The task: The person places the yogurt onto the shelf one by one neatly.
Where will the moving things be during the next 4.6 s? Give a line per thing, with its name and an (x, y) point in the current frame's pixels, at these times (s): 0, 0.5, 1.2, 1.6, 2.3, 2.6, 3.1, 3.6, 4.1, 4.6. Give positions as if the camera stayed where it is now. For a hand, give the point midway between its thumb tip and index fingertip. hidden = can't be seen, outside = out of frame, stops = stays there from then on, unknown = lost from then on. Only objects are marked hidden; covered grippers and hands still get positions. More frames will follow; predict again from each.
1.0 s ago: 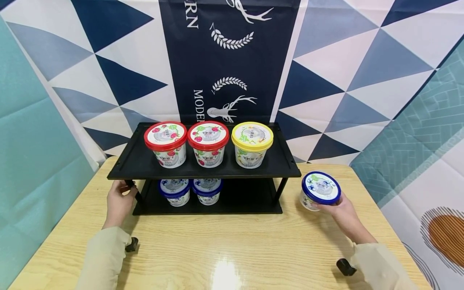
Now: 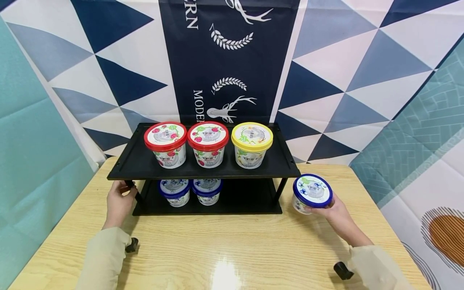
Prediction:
yogurt cup with blue lid: (311, 194) (308, 195) (302, 197) (300, 198) (296, 199) (295, 199) (292, 199) (289, 199) (286, 199) (283, 201)
right hand: (321, 196) (318, 196) (312, 198) (310, 200) (306, 200) (304, 201) (301, 201) (299, 201) (295, 200) (292, 201)

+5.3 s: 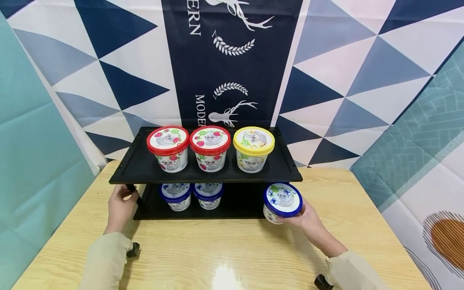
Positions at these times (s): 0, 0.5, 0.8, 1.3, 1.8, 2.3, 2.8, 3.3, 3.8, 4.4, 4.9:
yogurt cup with blue lid: (281, 203) (281, 202) (279, 201) (277, 200) (275, 199) (272, 198) (271, 198) (269, 198) (265, 197) (262, 196) (259, 196)
right hand: (291, 204) (291, 203) (289, 202) (286, 198) (284, 198) (281, 197) (279, 196) (278, 196) (274, 195) (271, 194) (268, 194)

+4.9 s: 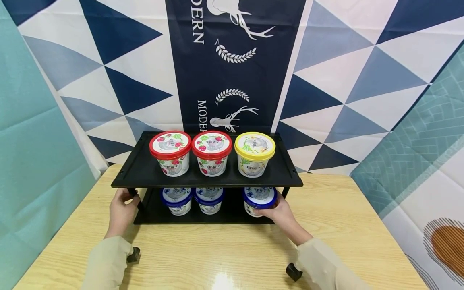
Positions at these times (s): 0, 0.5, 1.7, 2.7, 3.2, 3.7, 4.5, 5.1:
yogurt cup with blue lid: (260, 201) (256, 200) (250, 200) (245, 199) stops
right hand: (269, 198) (265, 198) (259, 197) (253, 195) stops

